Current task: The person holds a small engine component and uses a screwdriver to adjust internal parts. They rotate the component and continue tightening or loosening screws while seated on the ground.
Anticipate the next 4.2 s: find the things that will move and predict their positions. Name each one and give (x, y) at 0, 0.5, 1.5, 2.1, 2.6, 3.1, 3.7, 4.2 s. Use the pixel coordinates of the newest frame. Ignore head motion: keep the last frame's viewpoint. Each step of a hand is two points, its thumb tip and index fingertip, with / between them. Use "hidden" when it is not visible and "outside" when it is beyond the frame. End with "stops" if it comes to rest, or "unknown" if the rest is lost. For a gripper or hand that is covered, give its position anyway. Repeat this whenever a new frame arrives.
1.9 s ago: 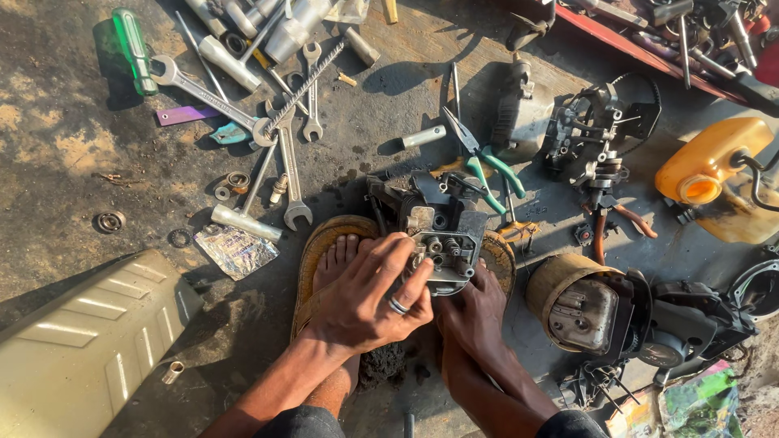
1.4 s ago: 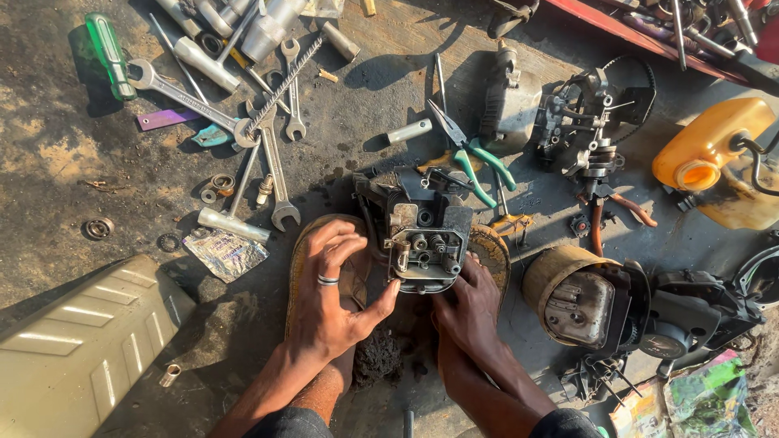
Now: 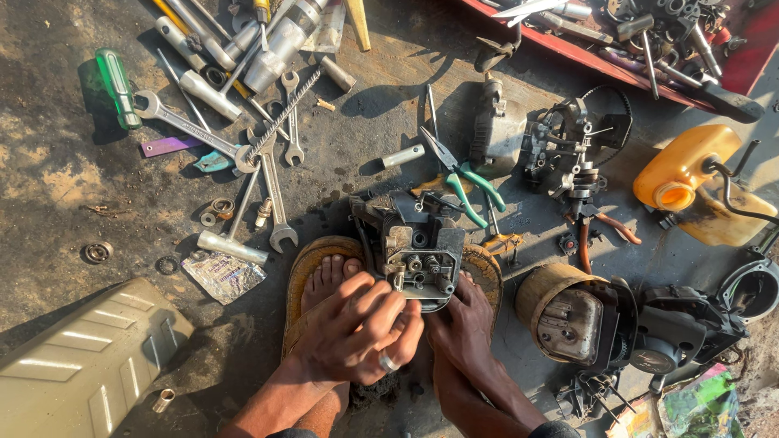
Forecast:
small engine block: (414, 249) (416, 254) (417, 248) (421, 245) (423, 242) stops
left hand: (411, 306)/(416, 310) (375, 310)/(341, 245) (416, 289)/(417, 265) (418, 284)/(424, 264) (418, 278)/(429, 260) (420, 274)/(435, 259) (431, 262)/(401, 193) (423, 280)/(425, 255)
right hand: (425, 309)/(426, 287) (428, 310)/(427, 288) (459, 291)/(466, 269) (446, 280)/(451, 265) (448, 278)/(453, 260) (456, 277)/(453, 259) (450, 273)/(480, 204) (467, 278)/(469, 247)

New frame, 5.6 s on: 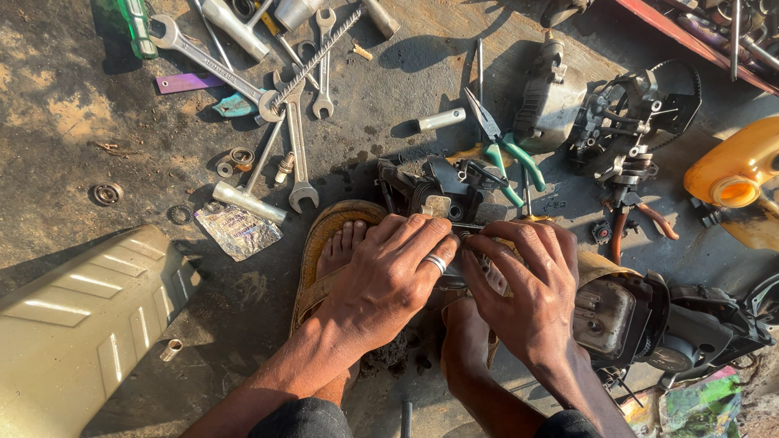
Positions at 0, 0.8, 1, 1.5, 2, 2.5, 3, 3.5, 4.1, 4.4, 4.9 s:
left hand: (434, 263)/(447, 237) (434, 260)/(449, 234) (435, 258)/(448, 236) (437, 257)/(447, 236) (435, 259)/(449, 234) (437, 259)/(449, 231) (437, 295)/(441, 231) (433, 296)/(443, 210) (426, 293)/(443, 224) stops
right hand: (468, 256)/(473, 237) (464, 257)/(474, 237) (466, 255)/(473, 236) (467, 256)/(474, 238) (465, 256)/(471, 238) (467, 259)/(474, 238) (468, 287)/(496, 225) (461, 289)/(498, 190) (463, 288)/(480, 201) stops

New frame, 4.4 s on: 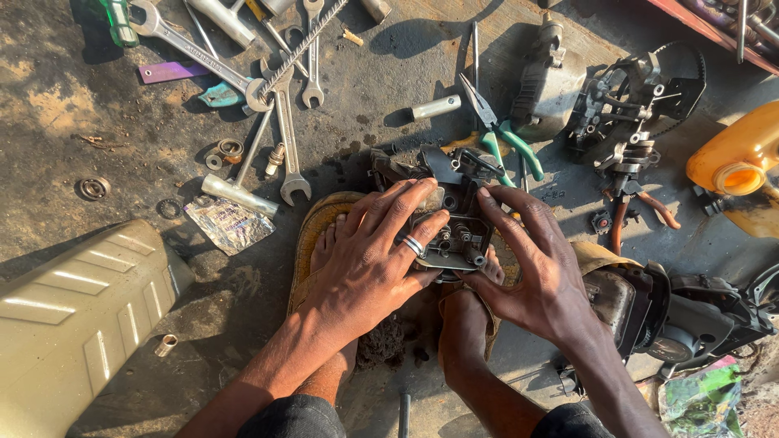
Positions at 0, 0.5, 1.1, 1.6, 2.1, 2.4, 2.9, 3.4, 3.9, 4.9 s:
small engine block: (448, 213) (448, 212) (446, 215) (431, 212) (455, 213) (464, 210) (455, 240) (446, 233) (454, 204) (483, 170)
left hand: (433, 278)/(446, 215) (428, 281)/(446, 217) (432, 297)/(444, 212) (382, 241)/(385, 162) (400, 271)/(360, 174) (393, 284)/(372, 181) (407, 335)/(370, 219) (374, 257)/(377, 198) (348, 268)/(338, 239) (469, 227)/(517, 130)
right hand: (463, 278)/(482, 192) (461, 278)/(481, 191) (454, 296)/(484, 199) (431, 287)/(434, 199) (465, 280)/(492, 199) (485, 284)/(528, 194) (511, 310)/(523, 205) (492, 302)/(519, 218) (502, 272)/(469, 200) (569, 227)/(576, 203)

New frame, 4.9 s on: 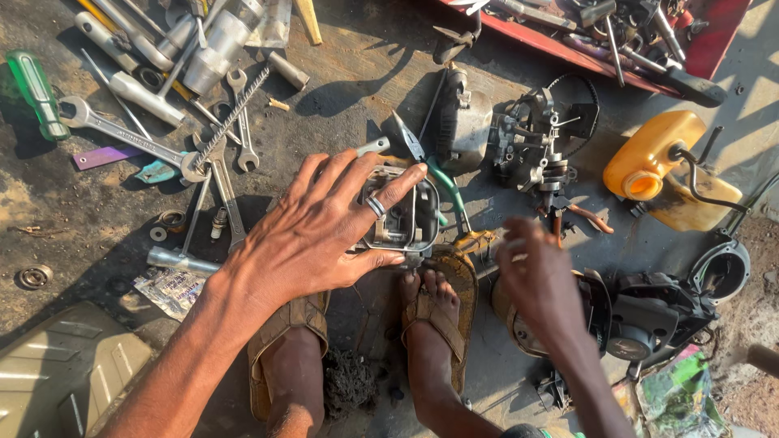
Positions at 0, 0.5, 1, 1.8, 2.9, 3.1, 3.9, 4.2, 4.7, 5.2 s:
small engine block: (396, 209) (367, 210) (353, 215) (335, 210) (340, 207) stops
yellow T-handle screwdriver: (475, 240) (475, 221) (463, 213) stops
left hand: (396, 265)/(416, 171) (387, 253)/(387, 176) (381, 251)/(358, 163) (371, 242)/(336, 155) (374, 242)/(347, 161) (375, 244)/(348, 163) (373, 243)/(346, 163) stops
right hand: (503, 246)/(506, 223) (468, 218)/(478, 215) (499, 228)/(509, 201) (474, 288)/(470, 272) (385, 289)/(386, 280) (383, 284)/(383, 275) (383, 276)/(392, 267) (383, 278)/(398, 270) (386, 273)/(406, 260) (387, 277)/(404, 264)

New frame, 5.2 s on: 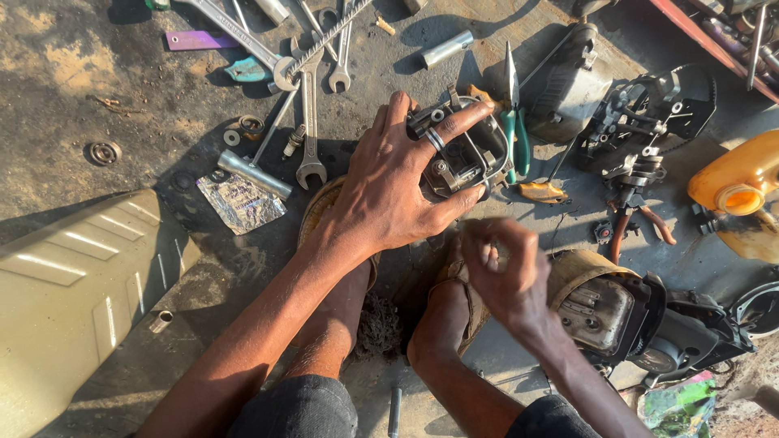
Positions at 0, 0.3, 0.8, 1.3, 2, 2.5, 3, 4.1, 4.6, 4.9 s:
small thin metal pin: hidden (459, 232) (457, 223) (459, 220) (454, 221) (455, 228) (447, 239) (435, 243) stops
right hand: (465, 234)/(494, 224) (468, 243)/(507, 234) (464, 238)/(496, 222) (469, 237)/(495, 214) (471, 235)/(493, 205) (466, 236)/(497, 212) (460, 252)/(477, 235) (442, 255)/(456, 250) (441, 259)/(454, 252) (442, 254)/(455, 245)

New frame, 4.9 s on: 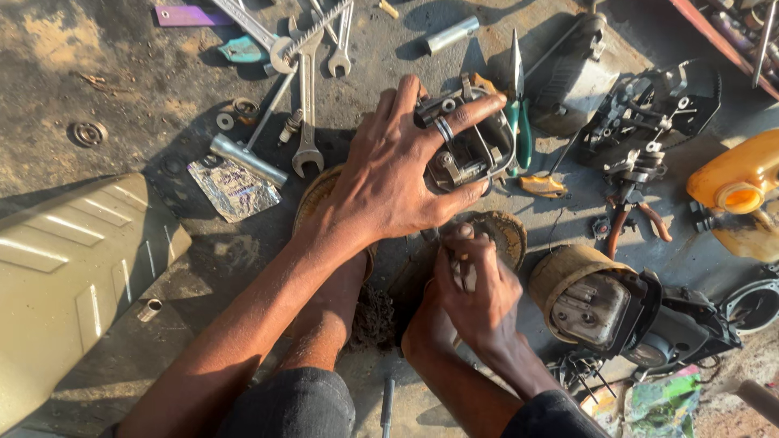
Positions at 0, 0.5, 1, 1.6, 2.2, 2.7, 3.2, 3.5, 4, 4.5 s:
small thin metal pin: (437, 235) (438, 232) (435, 245) (442, 236) (439, 233) (434, 265) hidden hidden hidden hidden
dark greasy wad of rag: (372, 318) (372, 318) (372, 318) (372, 318) (372, 318) (372, 318) (376, 320) (378, 314) (386, 306) hidden
left hand: (476, 189)/(495, 99) (475, 188)/(495, 98) (477, 186)/(496, 98) (480, 185)/(497, 96) (477, 185)/(495, 97) (476, 177)/(490, 82) (477, 180)/(492, 84) (475, 183)/(489, 85) (472, 184)/(487, 86) (470, 191)/(486, 95)
right hand: (443, 249)/(457, 241) (445, 248)/(457, 240) (445, 263)/(456, 251) (455, 249)/(474, 235) (456, 244)/(473, 228) (456, 278)/(460, 256) (388, 335)/(364, 330) (420, 318)/(400, 308) (422, 297)/(415, 283) (410, 240)/(404, 227)

